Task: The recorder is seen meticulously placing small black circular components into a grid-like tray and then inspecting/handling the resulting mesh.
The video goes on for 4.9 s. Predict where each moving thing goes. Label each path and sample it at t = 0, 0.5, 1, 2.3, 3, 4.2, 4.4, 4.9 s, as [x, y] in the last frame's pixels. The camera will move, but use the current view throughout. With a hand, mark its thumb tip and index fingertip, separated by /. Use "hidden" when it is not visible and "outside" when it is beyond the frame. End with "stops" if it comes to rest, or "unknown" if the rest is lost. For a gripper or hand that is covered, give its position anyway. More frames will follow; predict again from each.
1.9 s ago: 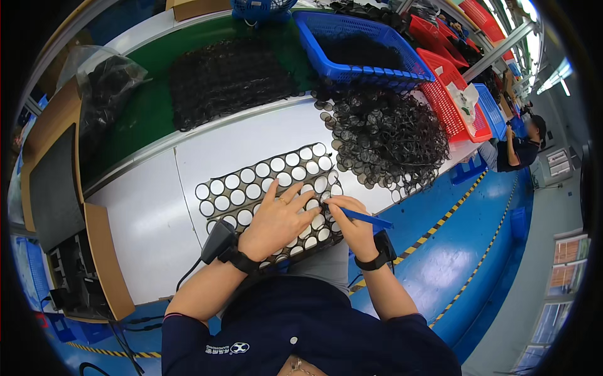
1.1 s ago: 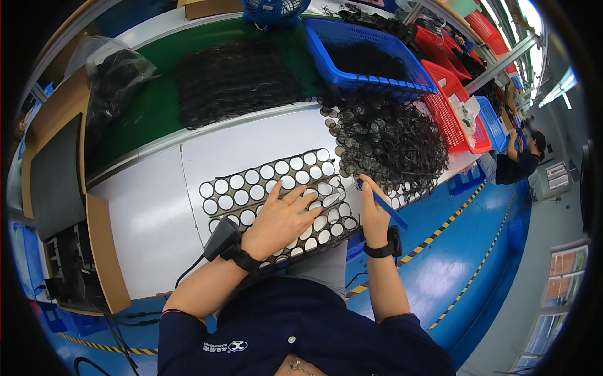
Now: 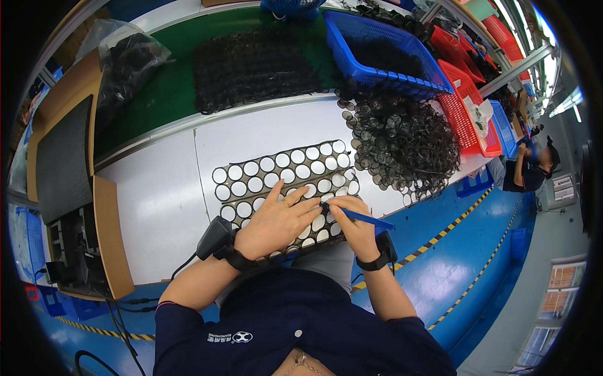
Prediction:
blue flat pry tool: [364, 218] [365, 217] [401, 201] [387, 182] [352, 187] [337, 180] [334, 179] [341, 168]
right hand: [332, 208]/[330, 203] [333, 207]/[331, 204] [381, 175]/[378, 167] [365, 158]/[362, 152] [321, 178]/[319, 169] [313, 165]/[311, 155] [321, 152]/[318, 140] [307, 164]/[302, 158]

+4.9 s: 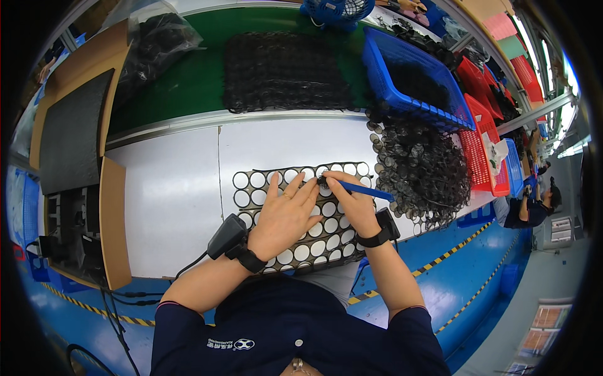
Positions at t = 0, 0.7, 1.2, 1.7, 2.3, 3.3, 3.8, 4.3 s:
blue flat pry tool: [362, 190] [380, 181] [364, 208] [350, 217] [367, 228] [381, 231] [366, 242] [364, 243]
left hand: [317, 217]/[314, 188] [317, 216]/[315, 188] [312, 217]/[314, 199] [311, 217]/[313, 199] [309, 229]/[315, 212] [307, 229]/[314, 218] [305, 237]/[316, 231] [306, 238]/[315, 231]
right hand: [329, 181]/[325, 174] [355, 159]/[355, 150] [331, 197]/[328, 191] [333, 189]/[333, 176] [334, 215]/[331, 209] [354, 211]/[351, 203] [334, 231]/[332, 225] [333, 232]/[331, 225]

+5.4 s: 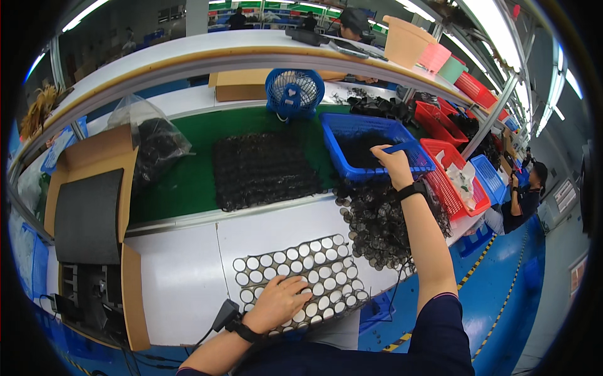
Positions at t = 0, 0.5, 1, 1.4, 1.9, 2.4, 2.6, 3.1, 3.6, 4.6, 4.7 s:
blue flat pry tool: [398, 148] [386, 184] [367, 230] [348, 271] [346, 317] [353, 302] [341, 307] [293, 340] [287, 337] [348, 295] [349, 294]
left hand: [303, 302]/[309, 296] [303, 302]/[308, 296] [305, 300]/[309, 294] [298, 292]/[301, 286] [264, 321]/[254, 297] [247, 315]/[237, 291] [242, 315]/[235, 293] [255, 342]/[238, 308] [256, 339]/[240, 313] stops
right hand: [375, 150]/[374, 153] [370, 138]/[376, 144] [368, 133]/[373, 143] [321, 264]/[319, 256] [321, 305]/[319, 296] [325, 292]/[321, 285] [316, 298]/[312, 289] [279, 334]/[269, 319] [280, 330]/[265, 317] [319, 292]/[315, 288] [318, 293]/[315, 288]

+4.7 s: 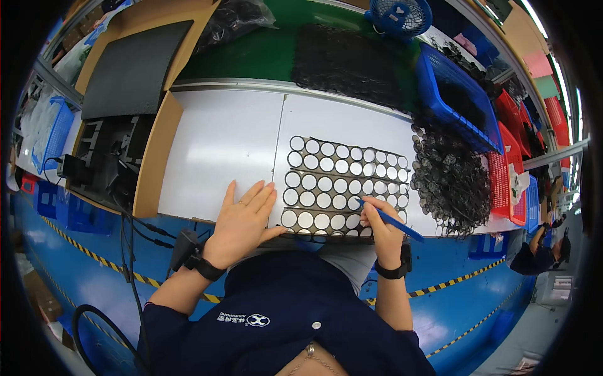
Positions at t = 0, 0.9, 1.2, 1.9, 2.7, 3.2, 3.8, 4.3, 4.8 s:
blue flat pry tool: [394, 222] [381, 228] [380, 230] [384, 220] [409, 197] [383, 191] [404, 173] [389, 176] [359, 194]
left hand: [282, 229]/[273, 193] [332, 234]/[345, 210] [331, 234]/[343, 211] [332, 224]/[341, 199] [332, 224]/[339, 199] [327, 216]/[330, 185] stops
right hand: [366, 206]/[363, 200] [357, 213]/[356, 208] [355, 214]/[355, 208] [359, 199]/[357, 192] [389, 173]/[390, 164] [358, 177]/[355, 172] [381, 156]/[378, 151] [363, 162]/[358, 158] [351, 167]/[352, 157]

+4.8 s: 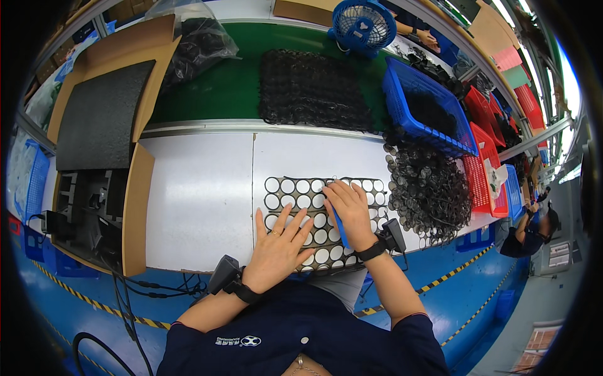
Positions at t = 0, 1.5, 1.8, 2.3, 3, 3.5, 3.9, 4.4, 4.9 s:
blue flat pry tool: [339, 224] [352, 203] [348, 209] [358, 220] [354, 214] [354, 242] [352, 244] [376, 237] [354, 258]
right hand: [329, 199]/[329, 189] [324, 193]/[319, 188] [319, 198]/[318, 189] [332, 204]/[328, 197] [341, 191]/[343, 178] [325, 230]/[322, 221] [321, 232]/[320, 221] [349, 219]/[346, 210] [325, 245]/[323, 237]

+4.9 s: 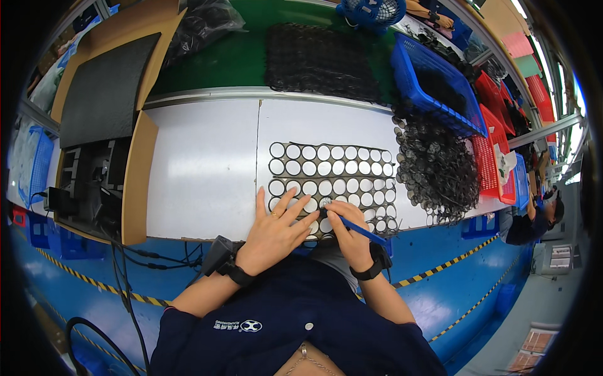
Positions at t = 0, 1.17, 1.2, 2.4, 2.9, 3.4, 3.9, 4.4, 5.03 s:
blue flat pry tool: [359, 229] [350, 234] [349, 233] [350, 211] [332, 233] [350, 187] [351, 185] [355, 172] [361, 167]
left hand: [307, 231]/[315, 214] [295, 233]/[301, 216] [295, 233]/[301, 216] [298, 222]/[302, 198] [299, 223]/[301, 199] [300, 205]/[300, 183] [301, 203]/[302, 179] [308, 201]/[305, 179] [302, 173]/[300, 154]
right hand: [330, 215]/[328, 207] [317, 218]/[314, 209] [317, 218]/[313, 209] [317, 200]/[313, 191] [309, 205]/[306, 193] [318, 175]/[315, 169] [317, 176]/[313, 169] [339, 152]/[339, 140] [334, 152]/[327, 146]

